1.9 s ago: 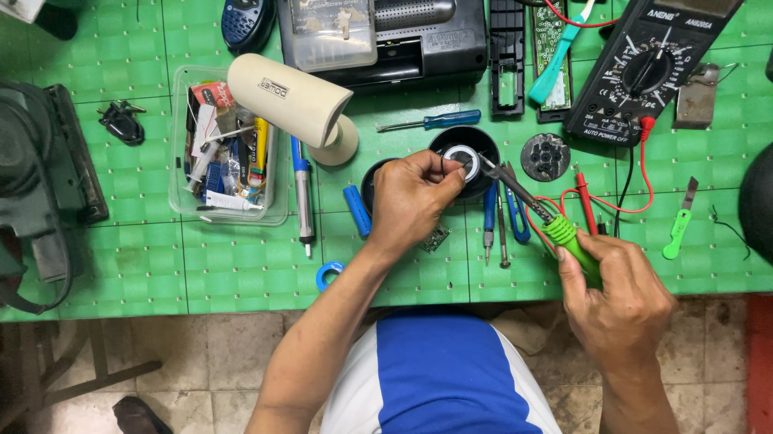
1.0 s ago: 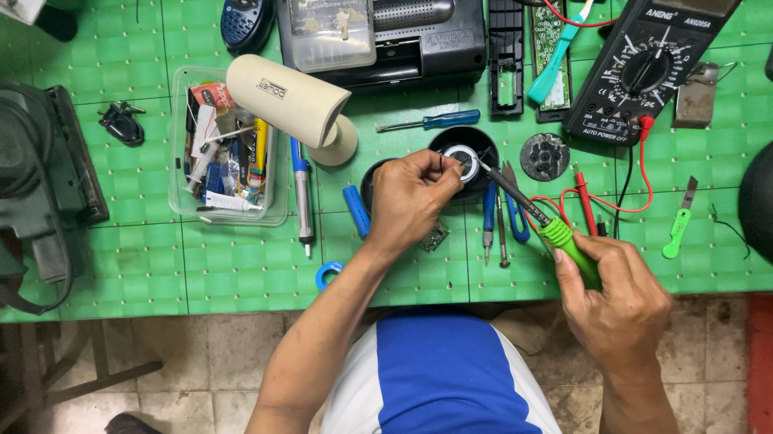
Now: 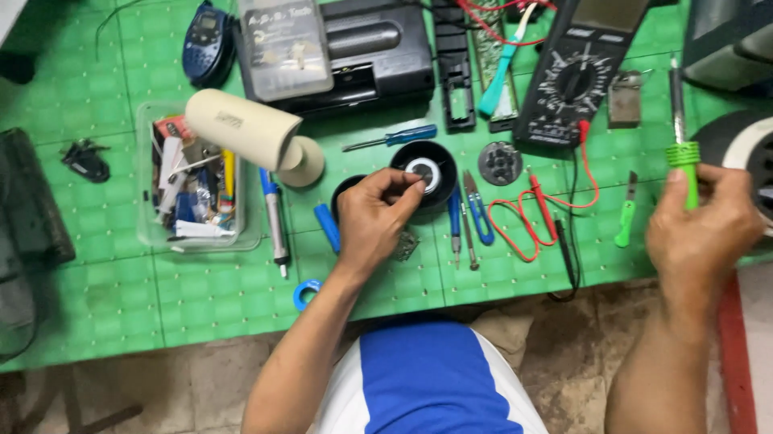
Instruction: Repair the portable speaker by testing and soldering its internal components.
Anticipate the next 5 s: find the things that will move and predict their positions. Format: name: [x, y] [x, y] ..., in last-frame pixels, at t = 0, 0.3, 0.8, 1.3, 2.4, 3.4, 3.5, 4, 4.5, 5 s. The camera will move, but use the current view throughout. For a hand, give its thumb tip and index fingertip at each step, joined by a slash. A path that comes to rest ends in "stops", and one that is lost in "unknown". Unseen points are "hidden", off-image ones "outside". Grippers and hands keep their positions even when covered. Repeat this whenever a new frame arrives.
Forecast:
green-handled soldering iron: [682, 156] [635, 207] [513, 235] [510, 236] [547, 233] [551, 240] [551, 240] [551, 237] [555, 238] [560, 238]
left hand: [420, 188]/[418, 189] [417, 185]/[419, 191] [415, 184]/[418, 194] [418, 187]/[419, 194] [428, 195]/[420, 176] [364, 283]/[361, 289] [365, 285]/[356, 305] [369, 276]/[359, 280] [365, 276]/[352, 296] [390, 280]/[365, 290]
right hand: [680, 182]/[701, 179] [640, 228]/[658, 217] [525, 250]/[537, 246] [518, 250]/[530, 249] [556, 251]/[567, 237] [554, 256]/[567, 243] [554, 256]/[566, 244] [556, 253]/[565, 242] [558, 253]/[570, 241] [561, 255]/[571, 243]

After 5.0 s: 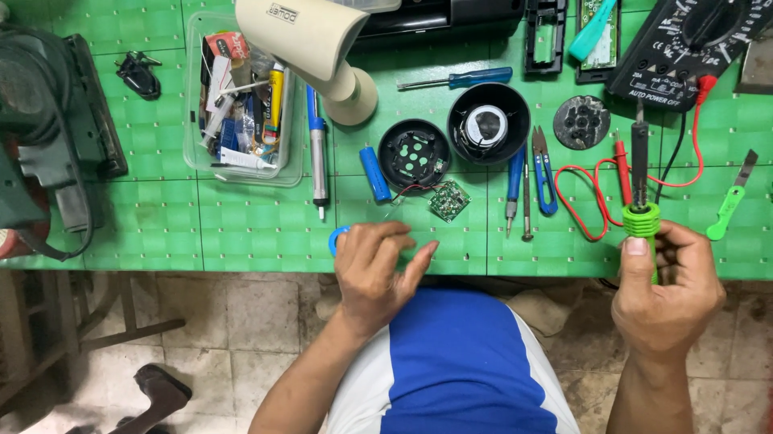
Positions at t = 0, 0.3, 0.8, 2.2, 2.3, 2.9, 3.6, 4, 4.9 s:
green-handled soldering iron: [640, 219] [640, 219] [652, 222] [660, 223] [663, 222] [649, 218] [606, 201] [558, 197] [560, 185]
left hand: [435, 240]/[407, 247] [436, 220]/[409, 210] [397, 178]/[423, 164] [402, 191]/[414, 158] [422, 200]/[412, 187] [435, 215]/[430, 210] [447, 208]/[443, 216] [460, 211]/[454, 219] [445, 213]/[444, 214]
right hand: [639, 239]/[654, 227] [629, 238]/[654, 227] [640, 239]/[661, 231] [645, 239]/[668, 233] [649, 238]/[670, 233] [633, 234]/[650, 230] [569, 218]/[576, 221] [522, 218]/[530, 210] [540, 200]/[548, 203]

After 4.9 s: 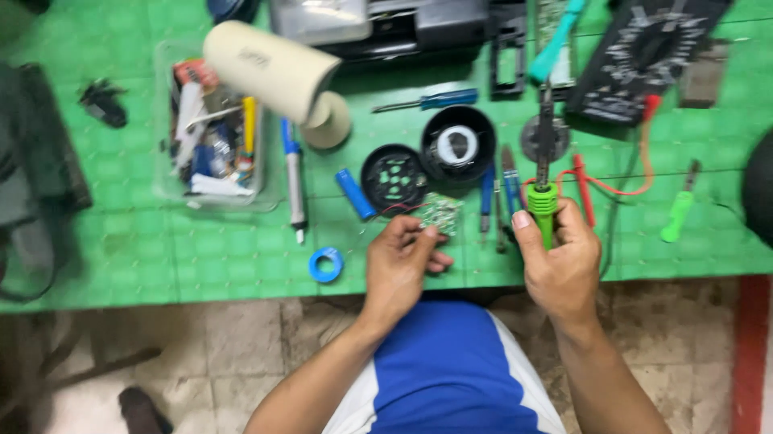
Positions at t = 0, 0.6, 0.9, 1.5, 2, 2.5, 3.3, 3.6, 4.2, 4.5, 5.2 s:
green-handled soldering iron: [542, 199] [745, 127] [725, 90] [718, 87] [672, 164] stops
small green circuit board with yellow back: [440, 215] [438, 214] [439, 214] [440, 217] [440, 220] [442, 227] [443, 225] [444, 226] [448, 226] [452, 222] [459, 224]
black cup-shaped speaker housing with driver: [458, 143] [458, 143] [458, 143] [458, 143] [458, 143] [458, 143] [471, 144] [484, 156] stops
left hand: [432, 228]/[431, 228] [432, 229]/[427, 235] [432, 228]/[426, 234] [434, 229]/[427, 232] [434, 231]/[427, 234] [434, 237]/[428, 238] [433, 234]/[425, 239] [434, 237]/[426, 239] [439, 241]/[438, 240] [440, 260]/[435, 251] [386, 265]/[346, 222]
right hand: [523, 212]/[530, 215] [715, 147]/[718, 159] [703, 113]/[718, 118] [678, 119]/[711, 115] [709, 128]/[770, 110] [485, 198]/[474, 97] [470, 191]/[484, 91] [473, 198]/[493, 96] [462, 245]/[462, 240] [461, 234]/[459, 239] [471, 234]/[468, 237]

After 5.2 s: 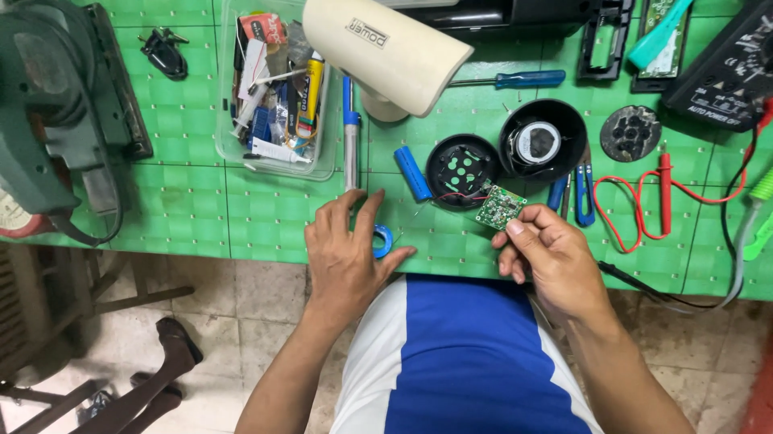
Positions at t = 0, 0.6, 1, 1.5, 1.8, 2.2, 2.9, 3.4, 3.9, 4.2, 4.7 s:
small green circuit board with yellow back: [501, 209] [503, 207] [502, 208] [467, 158] [455, 145] [453, 144] [450, 141] [453, 141] [453, 142] [444, 143] [436, 149]
blue cylindrical battery: [412, 174] [412, 174] [412, 174] [417, 156] [434, 190] [433, 190] [433, 190] [433, 190] [432, 192] hidden hidden
left hand: [417, 245]/[379, 194] [465, 227]/[452, 194] [489, 220]/[487, 220] [449, 168]/[444, 166] [440, 155]/[434, 155] [441, 152]/[435, 154] [439, 149]/[432, 151] [443, 148]/[433, 150] [443, 149]/[434, 149] [435, 157]/[421, 130] [426, 162]/[426, 126]
right hand: [513, 222]/[509, 224] [520, 221]/[514, 227] [516, 227]/[514, 232] [517, 228]/[506, 237] [517, 227]/[507, 234] [517, 226]/[507, 235] [515, 228]/[506, 235] [517, 227]/[507, 234] [538, 204]/[555, 170] [523, 193]/[527, 162] [509, 178]/[506, 161]

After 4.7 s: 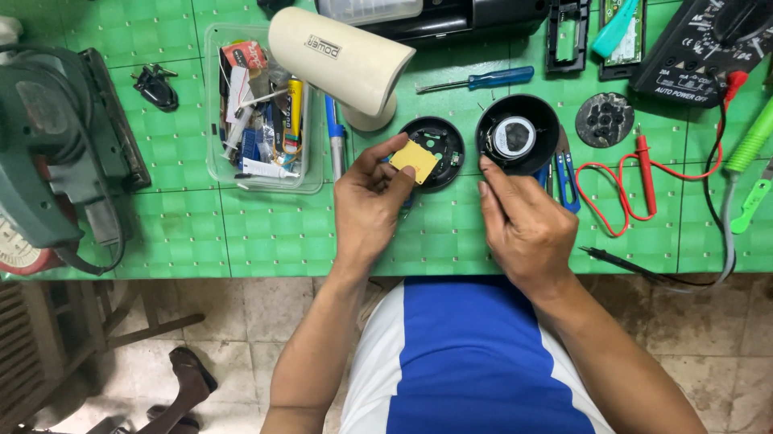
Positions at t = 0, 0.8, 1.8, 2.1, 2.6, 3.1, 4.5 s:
small green circuit board with yellow back: [414, 160] [423, 155] [417, 158] [428, 159] [427, 153] [421, 148] [430, 135]
black cup-shaped speaker housing with driver: [518, 134] [513, 133] [513, 132] [513, 134] [506, 137] stops
left hand: [407, 173]/[403, 139] [405, 151]/[400, 147] [403, 137]/[398, 148] [419, 139]/[408, 149] [418, 124]/[408, 132] [415, 115]/[412, 127] [429, 131]/[418, 107]
right hand: [484, 180]/[479, 165] [463, 167]/[454, 160] [466, 167]/[459, 168] [471, 166]/[464, 170] [473, 151]/[466, 143] [476, 141]/[468, 141] [487, 141]/[483, 143]

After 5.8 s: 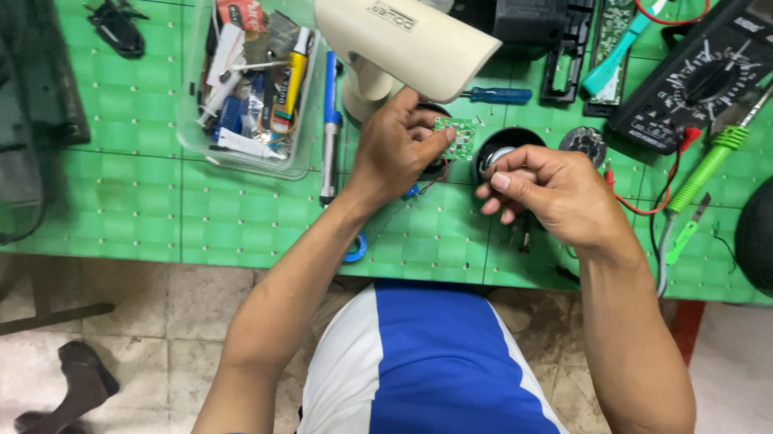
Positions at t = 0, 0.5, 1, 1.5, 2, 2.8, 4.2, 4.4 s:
black cup-shaped speaker housing with driver: [507, 159] [509, 160] [514, 159] [518, 164] [529, 166] [578, 180] [574, 190] [576, 190]
left hand: [449, 136]/[441, 106] [447, 129]/[435, 106] [451, 131]/[436, 117] [453, 133]/[437, 120] [452, 132]/[430, 128] [455, 128]/[425, 144] [456, 129]/[435, 137] [455, 129]/[449, 115]
right hand: [493, 179]/[489, 175] [518, 158]/[510, 155] [496, 216]/[535, 114] [492, 203]/[530, 109] [493, 196]/[573, 126] [535, 191]/[656, 135] [523, 196]/[660, 147] [523, 193]/[659, 149]

